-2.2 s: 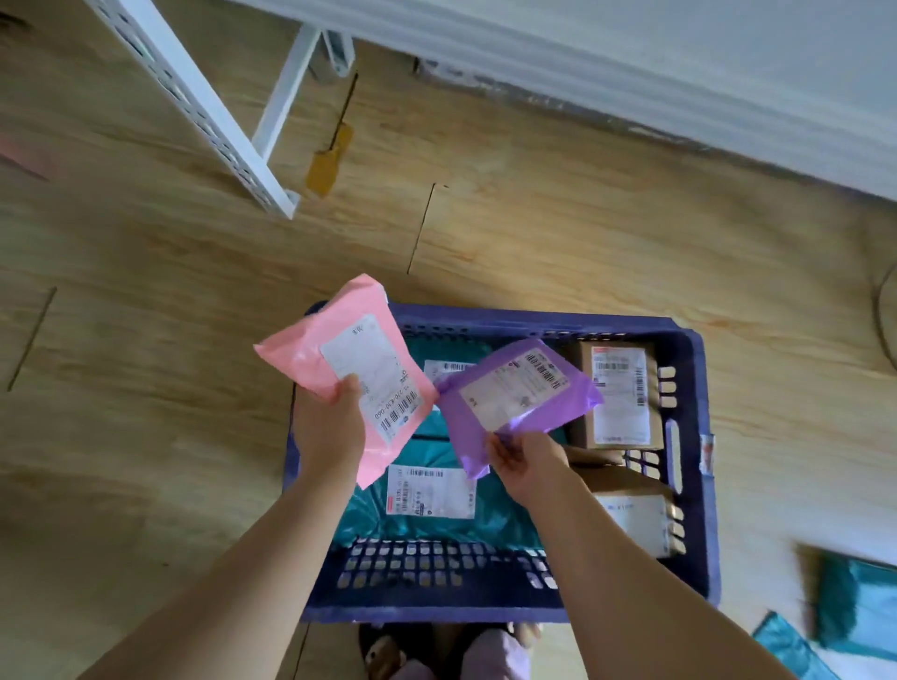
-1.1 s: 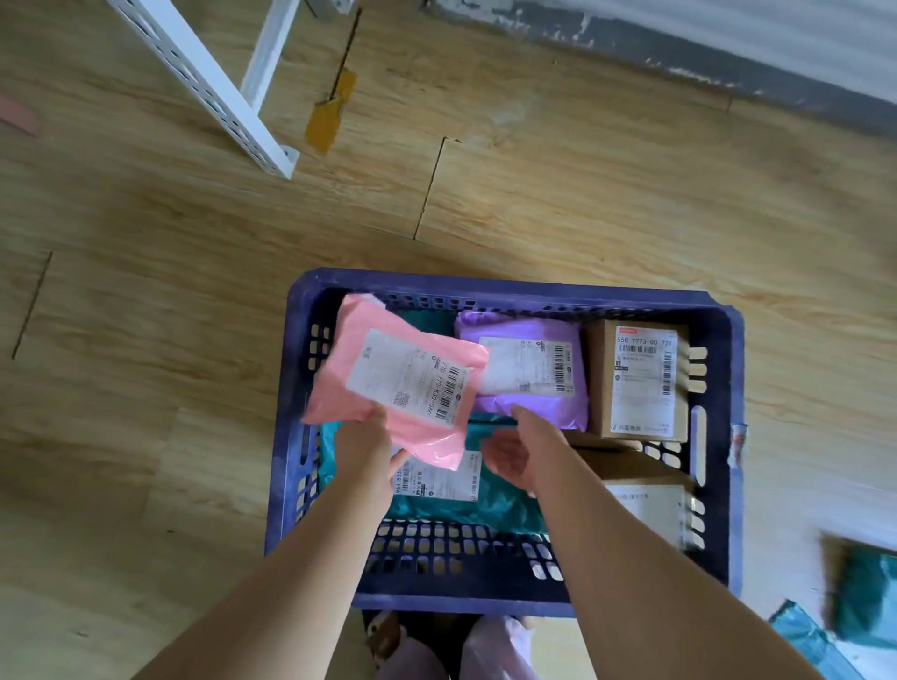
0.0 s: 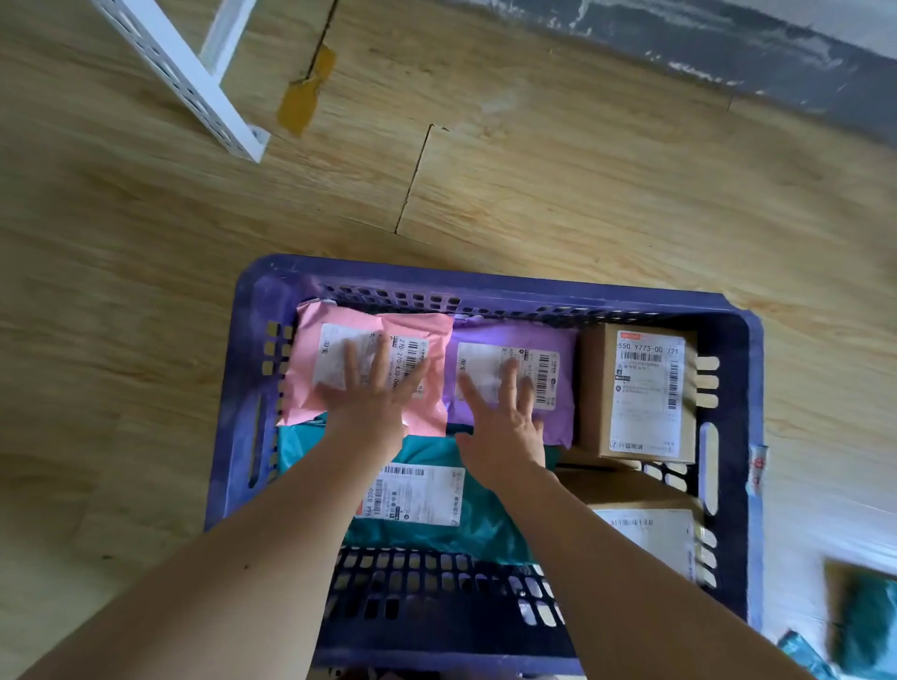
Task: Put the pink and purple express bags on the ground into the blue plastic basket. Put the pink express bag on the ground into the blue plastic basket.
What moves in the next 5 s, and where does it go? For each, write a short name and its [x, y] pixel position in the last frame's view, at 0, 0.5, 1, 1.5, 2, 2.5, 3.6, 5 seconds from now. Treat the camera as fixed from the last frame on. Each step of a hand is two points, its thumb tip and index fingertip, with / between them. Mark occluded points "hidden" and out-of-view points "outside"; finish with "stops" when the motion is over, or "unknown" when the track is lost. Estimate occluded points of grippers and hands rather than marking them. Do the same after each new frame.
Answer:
pink express bag: [367, 369] [357, 340] stops
purple express bag: [512, 379] [530, 388] stops
left hand: [395, 411]/[423, 347] [439, 416]/[455, 331] unknown
right hand: [465, 427]/[463, 366] [527, 434]/[524, 359] unknown

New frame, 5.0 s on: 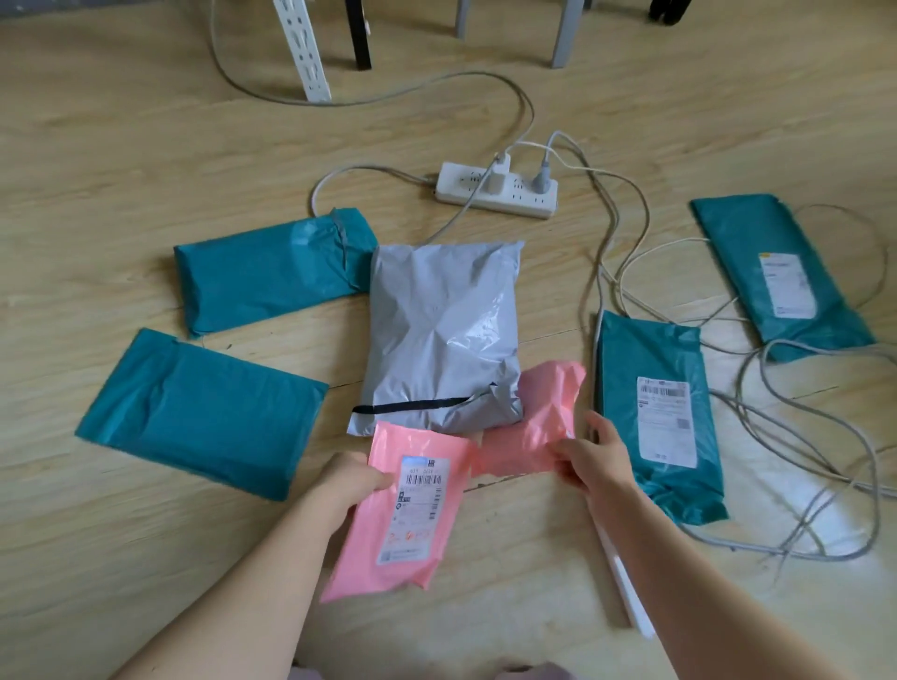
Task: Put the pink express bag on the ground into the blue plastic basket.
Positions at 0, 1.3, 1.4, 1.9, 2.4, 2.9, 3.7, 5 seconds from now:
pink express bag: [404, 510] hidden hidden hidden hidden hidden outside outside
pink express bag: [533, 419] hidden hidden hidden hidden hidden outside outside

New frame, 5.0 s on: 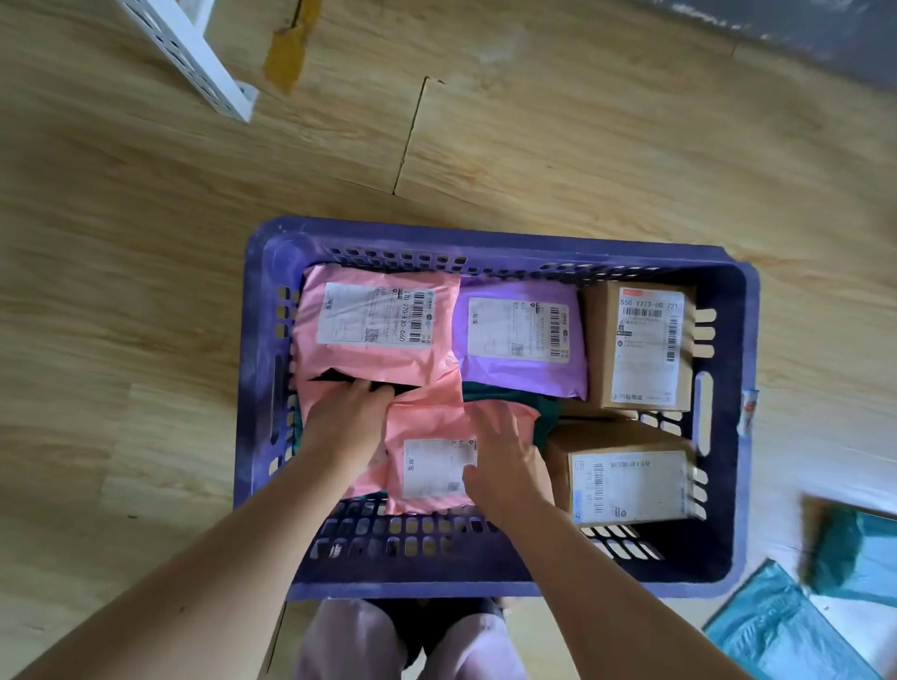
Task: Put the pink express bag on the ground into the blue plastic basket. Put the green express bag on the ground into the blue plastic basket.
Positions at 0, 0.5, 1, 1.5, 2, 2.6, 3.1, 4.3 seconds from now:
pink express bag: [343, 442] [362, 447] [360, 454] [357, 453] [391, 548] [391, 548] [391, 548] hidden
pink express bag: [455, 451] [462, 458] [471, 447] [470, 450] [482, 465] [482, 465] [482, 465] hidden
left hand: [365, 404]/[384, 387] [367, 404]/[388, 397] [397, 416]/[399, 375] [368, 449]/[390, 399] [445, 382]/[461, 325] unknown
right hand: [483, 463]/[462, 404] [510, 445]/[506, 421] [507, 428]/[493, 398] [504, 453]/[481, 405] [606, 414]/[569, 350] unknown

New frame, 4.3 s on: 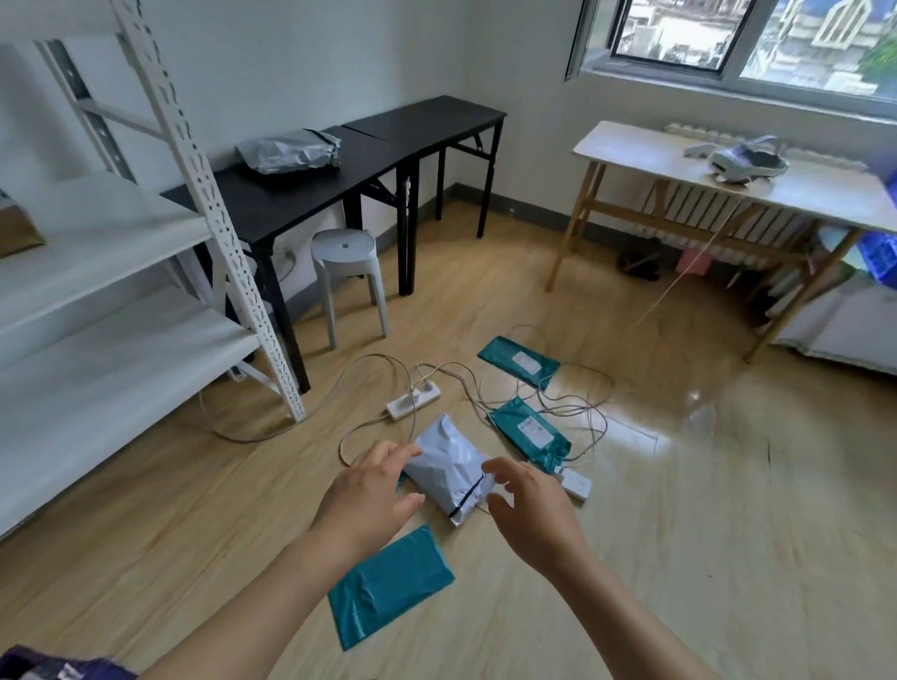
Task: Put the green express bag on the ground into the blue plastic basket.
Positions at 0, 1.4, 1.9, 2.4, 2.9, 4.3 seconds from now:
green express bag: [530, 432] [530, 432] [530, 432] [530, 432] [527, 433] [410, 300]
left hand: [427, 480]/[426, 435] [537, 326]/[531, 313] [526, 395]/[520, 383] [514, 403]/[510, 394] [509, 413]/[504, 405] [402, 296]/[403, 289]
right hand: [486, 486]/[475, 457] [590, 345]/[581, 346] [562, 412]/[556, 409] [546, 427]/[550, 426] [539, 435]/[542, 434] [483, 309]/[473, 312]

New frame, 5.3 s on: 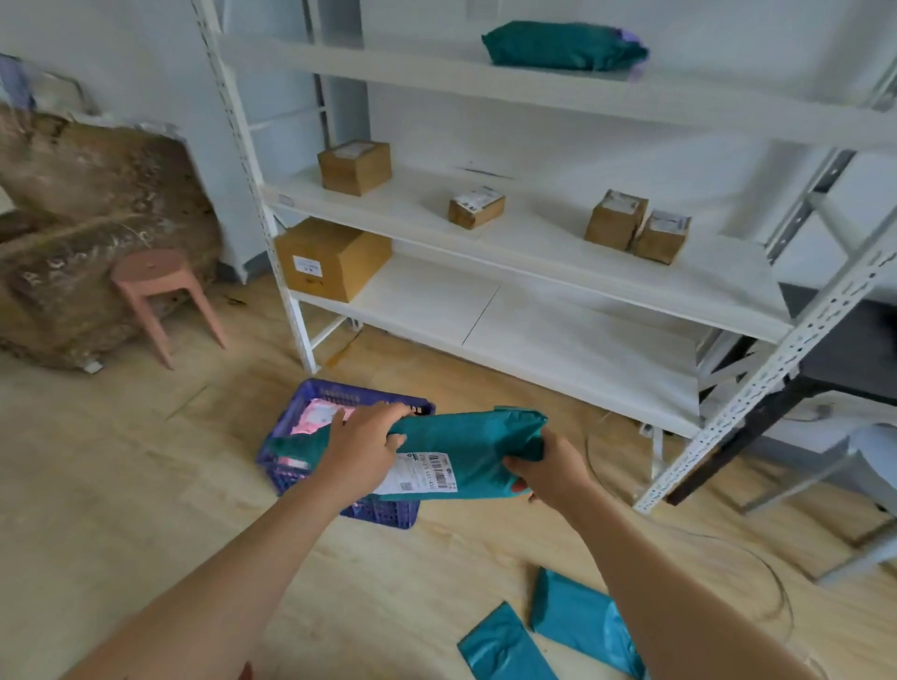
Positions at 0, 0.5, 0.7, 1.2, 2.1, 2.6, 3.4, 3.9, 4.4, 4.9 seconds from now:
green express bag: [421, 456] [389, 338] [388, 324] [343, 328] [339, 405] [341, 416] [354, 419] stops
left hand: [401, 429]/[412, 414] [338, 343]/[344, 308] [319, 328]/[324, 302] [303, 332]/[314, 317] [323, 425]/[336, 404] [335, 432]/[342, 404] [336, 420]/[341, 393] [350, 338]/[361, 322] [349, 264]/[372, 246] [394, 313]/[431, 300]
right hand: [510, 459]/[511, 445] [447, 347]/[449, 344] [434, 330]/[431, 329] [384, 346]/[382, 343] [375, 415]/[388, 406] [352, 451]/[360, 425] [361, 427]/[365, 402] [365, 343]/[373, 323] [358, 258]/[378, 235] [398, 316]/[431, 305]

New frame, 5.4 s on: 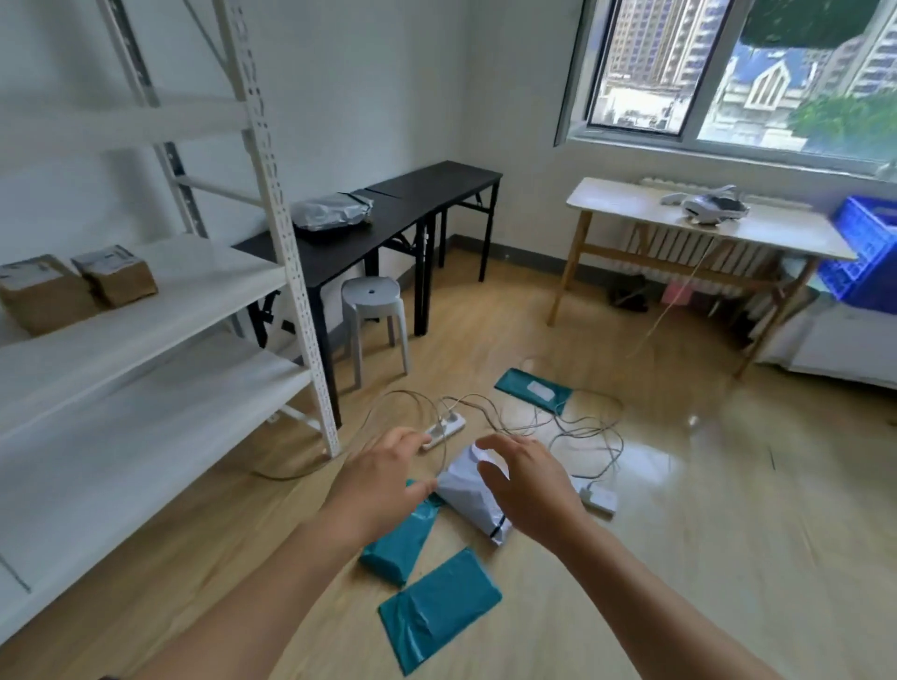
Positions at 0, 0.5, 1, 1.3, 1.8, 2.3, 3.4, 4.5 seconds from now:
green express bag: [534, 388] [534, 388] [534, 388] [534, 388] [534, 388] [534, 388] [533, 358] [530, 266]
left hand: [442, 471]/[437, 424] [598, 395]/[589, 364] [597, 299]/[589, 283] [596, 274]/[586, 265] [580, 285]/[569, 280] [553, 364]/[541, 356] [531, 366]/[521, 366] [551, 284]/[550, 282]
right hand: [478, 455]/[471, 434] [635, 383]/[619, 372] [633, 291]/[621, 288] [630, 273]/[620, 272] [615, 287]/[607, 288] [567, 366]/[562, 363] [545, 350]/[546, 351] [566, 246]/[552, 246]

